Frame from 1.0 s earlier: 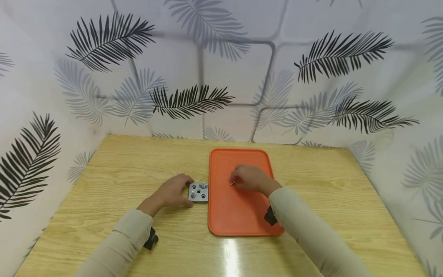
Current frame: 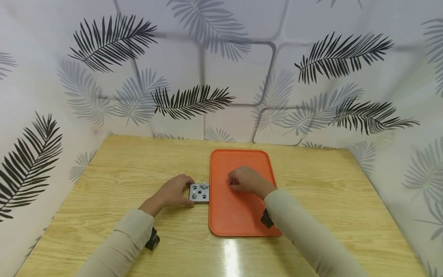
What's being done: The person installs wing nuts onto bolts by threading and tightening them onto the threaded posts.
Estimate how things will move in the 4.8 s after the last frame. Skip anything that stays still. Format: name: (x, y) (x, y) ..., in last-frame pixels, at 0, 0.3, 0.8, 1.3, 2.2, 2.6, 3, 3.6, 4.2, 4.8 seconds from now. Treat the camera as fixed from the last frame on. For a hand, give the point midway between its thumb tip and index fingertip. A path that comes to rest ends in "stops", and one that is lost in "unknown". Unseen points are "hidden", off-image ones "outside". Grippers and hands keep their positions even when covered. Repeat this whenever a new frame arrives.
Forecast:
small metal wing nut: (231, 182) (221, 184) (202, 186) (200, 188) (195, 190) (195, 189) stops
right hand: (232, 182) (228, 182) (206, 184) (198, 187) (198, 190) (198, 190) (195, 187) (198, 188) (201, 183) (197, 185)

